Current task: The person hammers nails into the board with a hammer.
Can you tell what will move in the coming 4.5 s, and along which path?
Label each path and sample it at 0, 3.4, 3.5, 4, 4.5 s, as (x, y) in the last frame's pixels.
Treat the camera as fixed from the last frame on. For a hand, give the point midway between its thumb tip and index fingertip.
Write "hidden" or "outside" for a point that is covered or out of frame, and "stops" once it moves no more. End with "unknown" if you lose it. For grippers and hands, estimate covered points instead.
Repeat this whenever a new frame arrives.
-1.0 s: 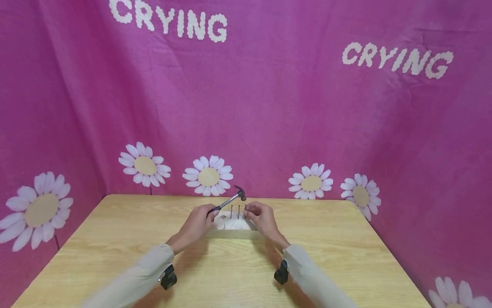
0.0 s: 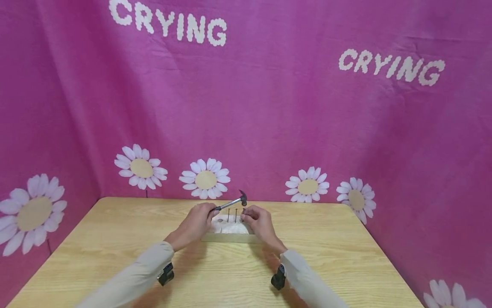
claw hammer with black handle: (228, 204) (226, 206) (225, 191) (227, 199) (220, 202)

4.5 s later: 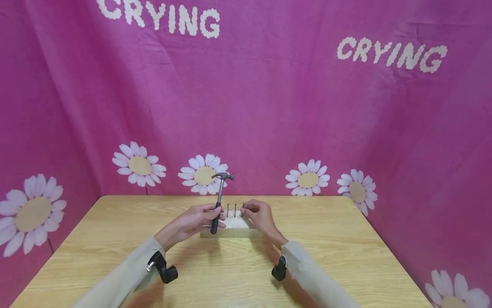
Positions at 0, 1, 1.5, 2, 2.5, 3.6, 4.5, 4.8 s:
claw hammer with black handle: (219, 198) (228, 202) (226, 185) (228, 203) (222, 203) (217, 210) stops
dark metal nail: hidden hidden hidden hidden hidden (266, 218) (251, 208) (249, 208)
left hand: (227, 209) (223, 206) (224, 200) (222, 210) (227, 210) (221, 219) stops
right hand: (245, 206) (245, 208) (245, 208) (244, 209) (251, 204) (271, 218) (255, 205) (251, 205)

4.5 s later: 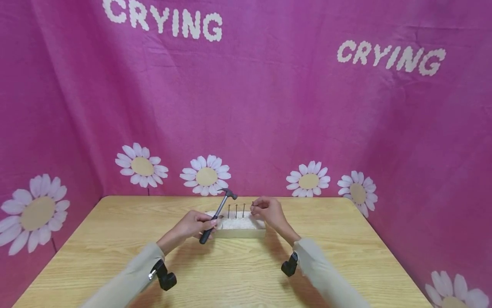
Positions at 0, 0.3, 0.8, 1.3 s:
claw hammer with black handle: (218, 211) (218, 212) (220, 212) (225, 197)
left hand: (222, 220) (223, 221) (223, 220) (220, 204)

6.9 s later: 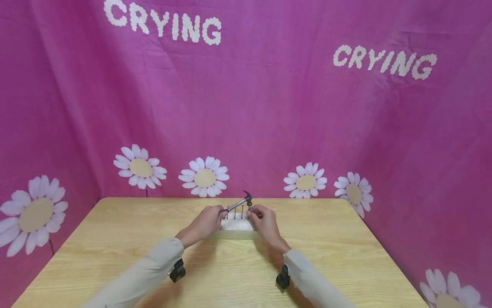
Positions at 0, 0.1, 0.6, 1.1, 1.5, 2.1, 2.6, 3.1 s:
claw hammer with black handle: hidden (235, 196) (236, 207) (229, 201) (215, 205) (191, 218) (191, 227) (190, 226)

